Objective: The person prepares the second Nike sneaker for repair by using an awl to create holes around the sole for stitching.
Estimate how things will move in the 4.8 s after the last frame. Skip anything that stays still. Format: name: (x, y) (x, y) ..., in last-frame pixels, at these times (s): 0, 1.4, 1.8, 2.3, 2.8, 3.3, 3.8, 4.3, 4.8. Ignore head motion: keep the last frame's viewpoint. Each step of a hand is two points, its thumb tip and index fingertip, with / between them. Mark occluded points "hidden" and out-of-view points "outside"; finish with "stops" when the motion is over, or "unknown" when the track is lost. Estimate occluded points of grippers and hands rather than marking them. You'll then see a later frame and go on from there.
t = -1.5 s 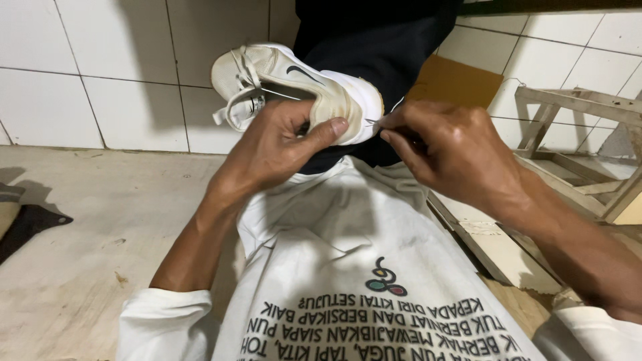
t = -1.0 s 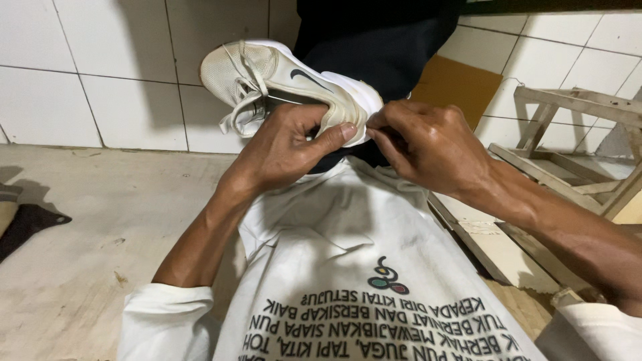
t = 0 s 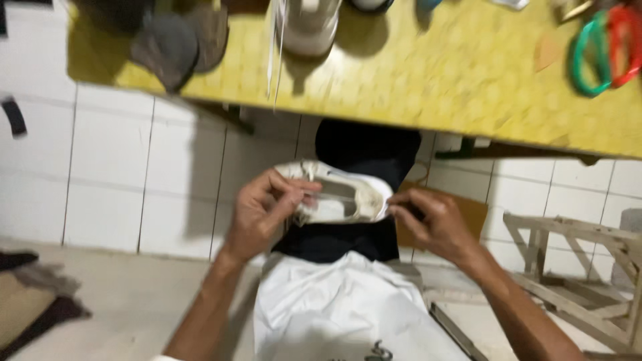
white Nike sneaker: (333, 194) (333, 178) (333, 179) (335, 178) (339, 179) (349, 182) (344, 181) stops
stitching awl: (409, 209) (408, 204) (410, 202) (412, 199) (407, 200) (424, 206) (440, 212) (427, 208) (426, 205)
white stitching thread: (336, 199) hidden hidden (400, 197) (392, 198) (424, 185) (406, 191) stops
left hand: (300, 193)/(292, 197) (357, 200)/(364, 201) (351, 205)/(352, 208) (359, 201)/(350, 209) (348, 198)/(337, 207) (352, 191)/(347, 195) (346, 191)/(337, 202) stops
right hand: (389, 209)/(388, 202) (391, 201)/(387, 193) (391, 205)/(392, 186) (396, 202)/(396, 172) (390, 205)/(391, 171) (444, 190)/(442, 167) (426, 218)/(430, 203) (410, 208)/(411, 203) (415, 204)/(414, 198)

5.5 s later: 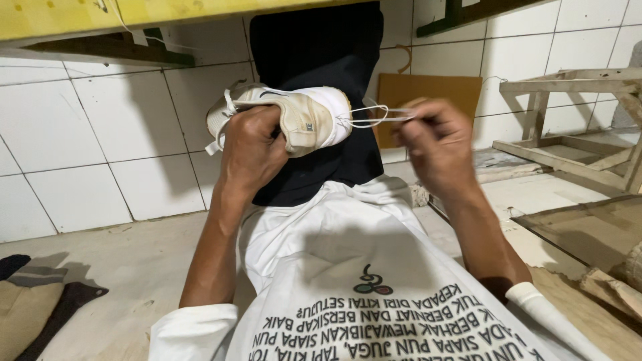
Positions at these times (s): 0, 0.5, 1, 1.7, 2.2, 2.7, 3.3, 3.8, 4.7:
white Nike sneaker: (284, 113) (265, 140) (278, 160) (356, 201) (365, 195) (368, 196) (368, 192) (348, 196) (265, 113)
stitching awl: (419, 122) hidden hidden (429, 180) (447, 164) (442, 160) hidden hidden (420, 103)
white stitching thread: (376, 114) (401, 107) (344, 162) (386, 156) (399, 161) (402, 165) (402, 167) (392, 173) (332, 125)
left hand: (292, 124)/(280, 140) (250, 147)/(248, 161) (254, 170)/(266, 167) (316, 176)/(331, 178) (249, 196)/(254, 212) (348, 193)/(339, 198) (347, 168)/(342, 176) (295, 203)/(297, 184) (291, 143)/(284, 135)
right hand: (405, 121)/(409, 116) (546, 133)/(547, 132) (375, 168)/(349, 163) (395, 172)/(398, 166) (418, 155)/(418, 148) (410, 152)/(414, 143) (406, 159)/(413, 156) (405, 168)/(410, 161) (406, 106)/(414, 86)

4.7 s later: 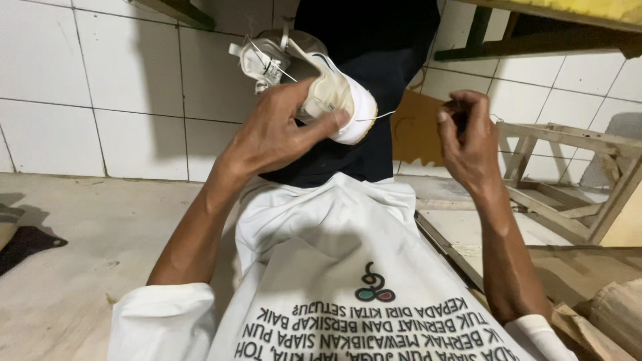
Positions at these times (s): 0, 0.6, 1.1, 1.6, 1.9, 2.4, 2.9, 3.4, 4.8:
white Nike sneaker: (316, 88) (313, 84) (314, 85) (315, 85) (314, 85) (314, 87) (317, 88) (308, 90) (316, 103)
stitching awl: (456, 116) (391, 136) (383, 134) (376, 133) (375, 133) (378, 134) (389, 137) (380, 137) (407, 138)
white stitching thread: (381, 116) (381, 116) (381, 116) (381, 116) (381, 116) (381, 116) (381, 116) (381, 116) (271, 101)
left hand: (334, 125)/(328, 115) (328, 110)/(320, 125) (331, 105)/(303, 123) (331, 105)/(307, 125) (330, 106)/(305, 124) (332, 109)/(303, 125) (337, 114)/(308, 130) (347, 125)/(321, 142) (293, 127)/(278, 118)
right hand: (442, 116)/(455, 99) (375, 143)/(367, 118) (369, 141)/(363, 121) (376, 136)/(364, 118) (374, 136)/(362, 118) (369, 141)/(364, 123) (371, 138)/(370, 125) (379, 140)/(374, 133) (388, 138)/(389, 132)

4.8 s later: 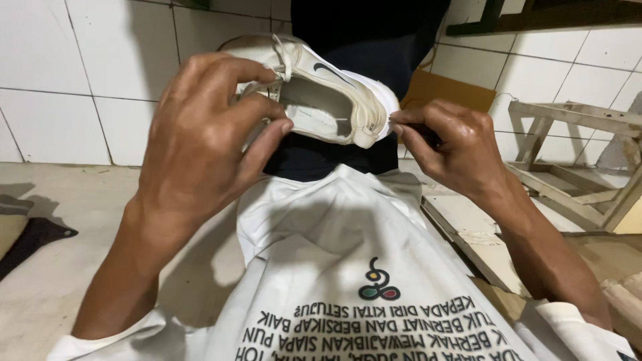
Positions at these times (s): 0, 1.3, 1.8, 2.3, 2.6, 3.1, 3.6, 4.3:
white Nike sneaker: (316, 90) (309, 89) (310, 85) (311, 80) (305, 80) (309, 82) (311, 84) (317, 92)
stitching awl: (416, 128) (412, 132) (411, 133) (401, 121) (404, 120) (410, 118) (408, 120) hidden
white stitching thread: (266, 92) hidden hidden hidden hidden (394, 113) (393, 115) (424, 97)
left hand: (290, 121)/(273, 112) (351, 130)/(360, 129) (338, 133)/(347, 134) (336, 130)/(336, 134) (343, 127)/(336, 136) (328, 124)/(335, 126) (326, 120)/(323, 130) (326, 129)/(322, 138)
right hand: (395, 128)/(397, 121) (394, 131)/(390, 123) (391, 129)/(388, 122) (394, 130)/(386, 84) (389, 129)/(378, 84) (388, 122)/(407, 76) (390, 123)/(388, 76) (453, 91)/(441, 60)

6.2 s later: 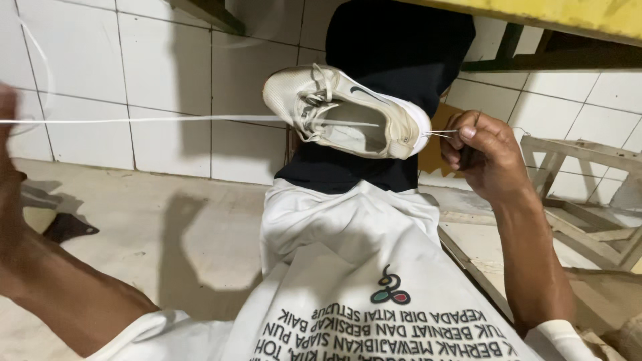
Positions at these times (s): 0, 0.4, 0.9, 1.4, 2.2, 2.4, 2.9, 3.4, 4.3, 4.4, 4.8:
white Nike sneaker: (347, 113) (346, 112) (352, 110) (322, 97) (345, 114) (342, 116) (337, 116) (336, 117) (389, 170) (432, 216) (423, 201)
stitching awl: (463, 152) (457, 164) (447, 154) (457, 164) (514, 145) (527, 140) (539, 184) (442, 168) (473, 167) (477, 167) (493, 166)
white stitching thread: (251, 118) (429, 136) (428, 132) (416, 155) (431, 126) (466, 126) (415, 159) (391, 161) (448, 141) (480, 176) (450, 163)
left hand: (32, 90)/(29, 88) (367, 170)/(349, 136) (378, 129)/(351, 134) (356, 154)/(366, 138) (353, 149)/(353, 132) (353, 152)/(353, 130) (341, 151)/(342, 129) (341, 153)/(341, 136) (428, 231)/(410, 208) (457, 278)/(441, 250) (402, 231)/(380, 222)
right hand: (461, 131)/(465, 146) (450, 142)/(445, 151) (452, 138)/(443, 141) (435, 162)/(425, 164) (466, 101)/(474, 106) (547, 100)/(555, 106) (521, 176)/(531, 172) (414, 170)/(402, 160) (479, 158)/(483, 150) (535, 211)/(538, 195) (458, 159)/(462, 151)

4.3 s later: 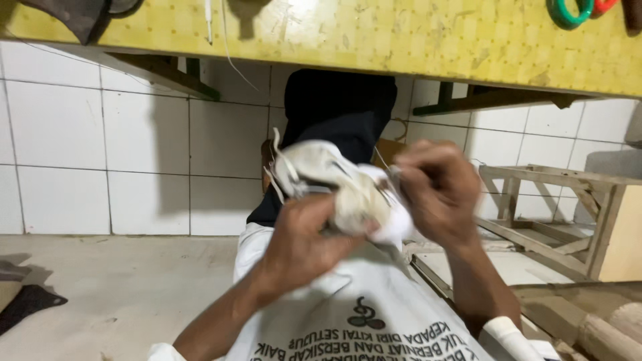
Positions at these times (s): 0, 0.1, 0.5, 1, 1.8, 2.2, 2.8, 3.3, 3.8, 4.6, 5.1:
white Nike sneaker: (341, 191) (377, 223) (381, 220) (365, 222) (363, 220) (363, 226) (358, 231) (285, 146) (300, 155) (292, 154) (294, 158)
stitching awl: (417, 186) (420, 185) (431, 183) (419, 192) hidden hidden hidden hidden hidden (373, 186) (343, 186)
white stitching thread: (383, 162) (408, 185) (397, 184) (387, 190) (384, 199) (383, 207) (371, 215) (306, 152) (322, 153) (347, 168) (347, 168)
left hand: (379, 239)/(364, 222) (404, 273)/(391, 252) (367, 250)/(347, 244) (293, 149)/(294, 172) (268, 130)/(266, 148) (270, 133)/(268, 145) (348, 260)/(350, 242) (287, 151)/(276, 156) (303, 150)/(296, 165) (299, 175)/(294, 186) (301, 175)/(298, 185)
right hand: (408, 173)/(410, 167) (450, 206)/(452, 194) (403, 180)/(405, 174) (392, 188)/(396, 185) (386, 194)/(388, 193) (387, 199)/(385, 201) (389, 212)/(382, 216) (320, 140)/(321, 141) (334, 141)/(336, 142) (369, 189)/(360, 165) (339, 195)/(331, 175)

